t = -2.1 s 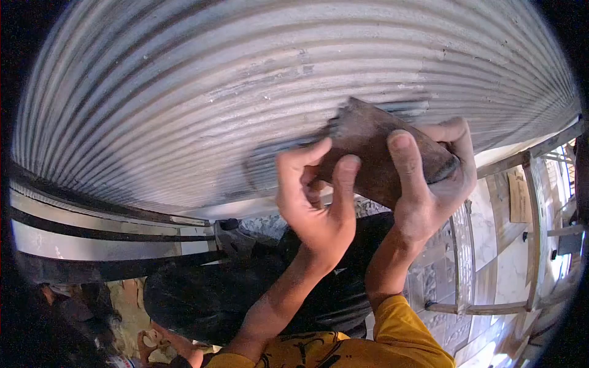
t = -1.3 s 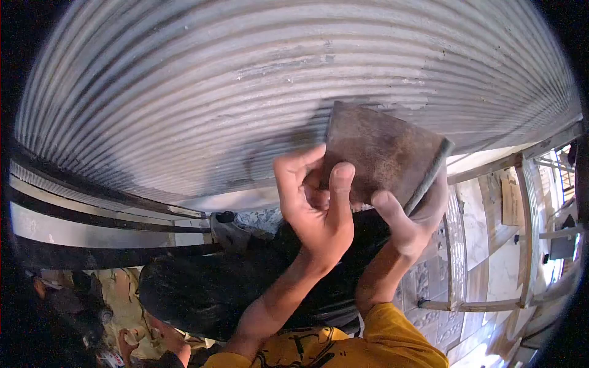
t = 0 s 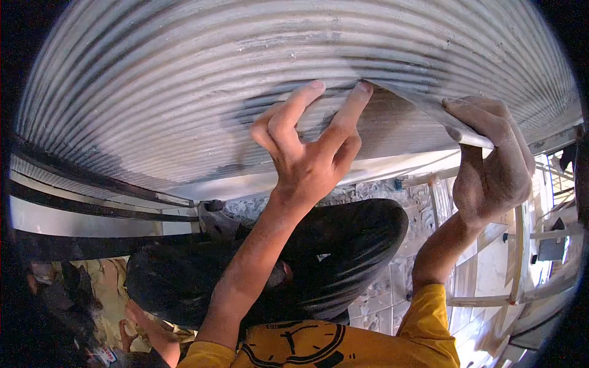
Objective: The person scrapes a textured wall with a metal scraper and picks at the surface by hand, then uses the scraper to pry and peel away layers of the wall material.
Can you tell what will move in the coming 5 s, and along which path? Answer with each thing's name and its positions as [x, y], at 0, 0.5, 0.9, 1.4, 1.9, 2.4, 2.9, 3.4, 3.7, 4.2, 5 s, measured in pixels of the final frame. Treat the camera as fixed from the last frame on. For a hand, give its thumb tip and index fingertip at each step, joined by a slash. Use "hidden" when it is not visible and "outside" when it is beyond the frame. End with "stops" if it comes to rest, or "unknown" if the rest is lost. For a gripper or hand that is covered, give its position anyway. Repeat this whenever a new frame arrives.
rusty metal scraper: [431, 110] [433, 92] [441, 101] [481, 202] [448, 295] [512, 302] [514, 156] [395, 167] [317, 211] [337, 192] [370, 162]
left hand: [345, 124]/[359, 99] [347, 122]/[368, 98] [342, 130]/[359, 114] [357, 99]/[365, 92] [350, 177]/[354, 175] [374, 179]/[368, 178] [343, 205]/[349, 196] [274, 211]/[282, 211] [297, 225]/[289, 207] [300, 194]/[293, 178] [350, 106]/[358, 87]
right hand: [455, 131]/[462, 105] [464, 105]/[465, 91] [467, 114]/[472, 100] [488, 208]/[495, 198] [454, 305]/[458, 293] [506, 312]/[522, 306] [535, 186]/[538, 162] [412, 194]/[415, 187] [334, 225]/[353, 178] [345, 202]/[369, 188] [387, 154]/[388, 141]

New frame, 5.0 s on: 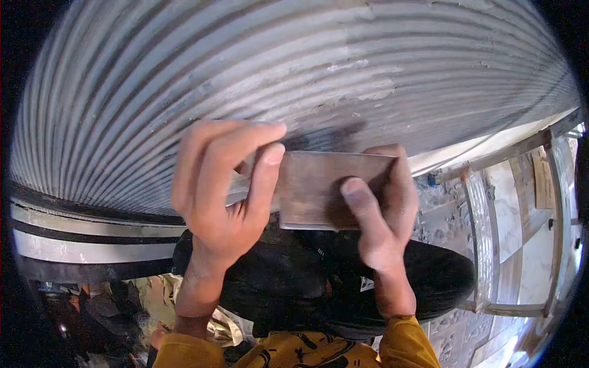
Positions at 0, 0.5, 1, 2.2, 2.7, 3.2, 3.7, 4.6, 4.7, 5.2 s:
rusty metal scraper: [336, 190] [380, 197] [396, 205] [317, 154] [314, 142] [303, 141] [311, 149] [293, 148] [294, 148] [308, 148]
left hand: [273, 141]/[264, 121] [312, 117]/[315, 119] [309, 151]/[310, 154] [285, 147]/[276, 107] [282, 137]/[279, 102] [279, 143]/[278, 108] [285, 146]/[291, 112] [266, 137]/[271, 99] [273, 143]/[269, 107] [289, 132]/[291, 101]
right hand: [354, 178]/[361, 158] [417, 186]/[415, 163] [441, 196]/[434, 170] [346, 165]/[380, 130] [339, 148]/[373, 129] [317, 154]/[318, 93] [321, 157]/[334, 107] [322, 114]/[336, 104] [323, 116]/[334, 106] [339, 112]/[348, 108]

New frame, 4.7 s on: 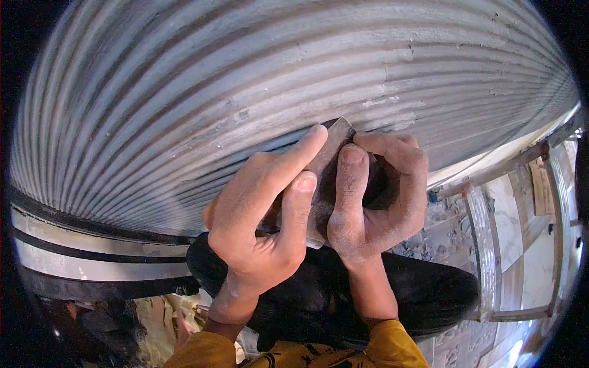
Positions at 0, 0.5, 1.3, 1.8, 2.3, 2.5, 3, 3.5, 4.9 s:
rusty metal scraper: [327, 180] [340, 180] [350, 177] [360, 161] [344, 181] [317, 190] [315, 200] [322, 205] [475, 147]
left hand: [307, 175]/[303, 138] [324, 165]/[326, 133] [338, 173]/[326, 145] [342, 156]/[331, 131] [322, 174]/[315, 149] [293, 183]/[264, 148] [302, 218]/[268, 151] [293, 210]/[270, 159] [365, 177]/[385, 123]
right hand: [354, 148]/[364, 139] [368, 145]/[376, 141] [385, 137]/[394, 137] [391, 123]/[401, 122] [371, 146]/[383, 138] [357, 150]/[369, 142] [373, 144]/[378, 143] [365, 215]/[391, 156] [480, 172]/[471, 110]

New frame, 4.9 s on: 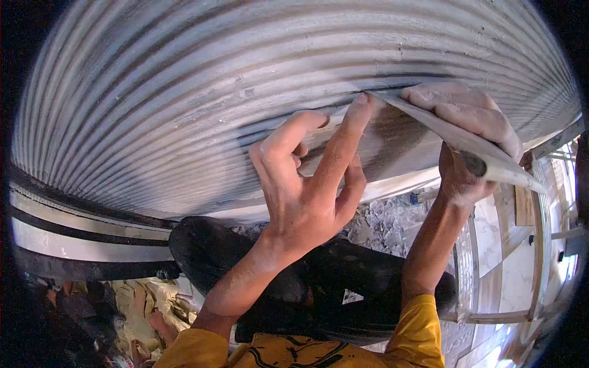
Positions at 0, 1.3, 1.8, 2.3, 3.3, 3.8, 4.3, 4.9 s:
rusty metal scraper: [451, 136] [453, 104] [453, 132] [470, 93] [483, 96] [451, 123] [447, 122] [443, 159]
left hand: [350, 164]/[372, 112] [342, 152]/[335, 107] [339, 158]/[339, 114] [347, 161]/[320, 112] [347, 159]/[321, 107] [352, 157]/[337, 102] [352, 166]/[322, 107] [350, 177]/[321, 117]
right hand: [455, 158]/[449, 105] [425, 128]/[447, 91] [444, 141]/[445, 108] [440, 116]/[472, 68] [456, 121]/[483, 88] [439, 126]/[463, 117] [435, 127]/[453, 112] [427, 167]/[447, 150]

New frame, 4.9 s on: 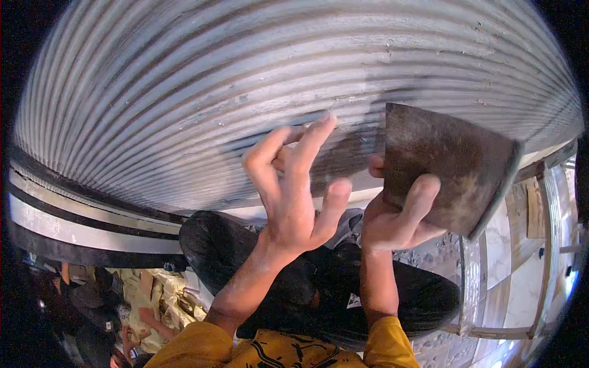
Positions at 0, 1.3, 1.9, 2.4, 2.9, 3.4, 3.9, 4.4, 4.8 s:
rusty metal scraper: [445, 166] [284, 195] [270, 176] [278, 171] [289, 181] [283, 171] [306, 197] [289, 182] [289, 193]
left hand: [345, 182]/[316, 122] [274, 238]/[273, 173] [260, 210]/[242, 165] [271, 206]/[255, 162] [282, 215]/[290, 181] [272, 206]/[266, 168] [301, 214]/[326, 178] [281, 221]/[278, 169] [282, 245]/[277, 192]
right hand: [427, 174]/[452, 156] [302, 213]/[299, 185] [331, 145]/[351, 120] [334, 141]/[343, 117] [352, 154]/[359, 130] [342, 142]/[356, 112] [371, 167]/[377, 150] [353, 140]/[353, 131] [357, 127]/[357, 120]

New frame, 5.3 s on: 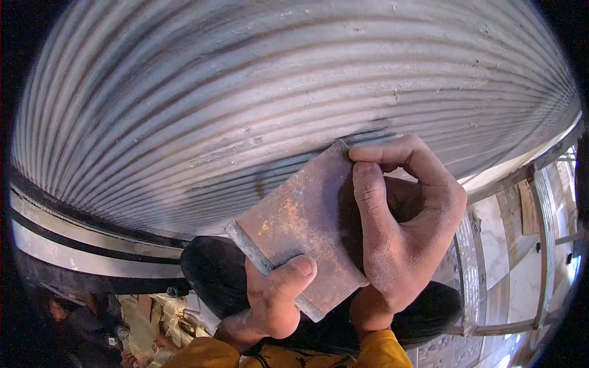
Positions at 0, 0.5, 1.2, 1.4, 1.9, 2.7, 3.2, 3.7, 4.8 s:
rusty metal scraper: [304, 228] [306, 229] [298, 225] [292, 224] [315, 247] [285, 214] [289, 211] [292, 216] [290, 204]
thin gray strip of wall coating: hidden hidden [354, 155] [358, 152] [368, 145] [368, 145] [410, 138] hidden hidden
left hand: [300, 270]/[290, 215] [308, 278]/[290, 220] [280, 236]/[284, 193] [280, 234]/[291, 188] [310, 267]/[343, 197] [263, 245]/[241, 193] [265, 237]/[242, 191] [273, 240]/[261, 189] [270, 231]/[253, 181]
right hand: [368, 162]/[363, 156] [366, 160]/[366, 157] [372, 165]/[359, 147] [372, 166]/[357, 146] [386, 216]/[397, 189] [411, 202]/[403, 213] [406, 145]/[414, 150] [372, 192]/[401, 164] [345, 178]/[355, 150]

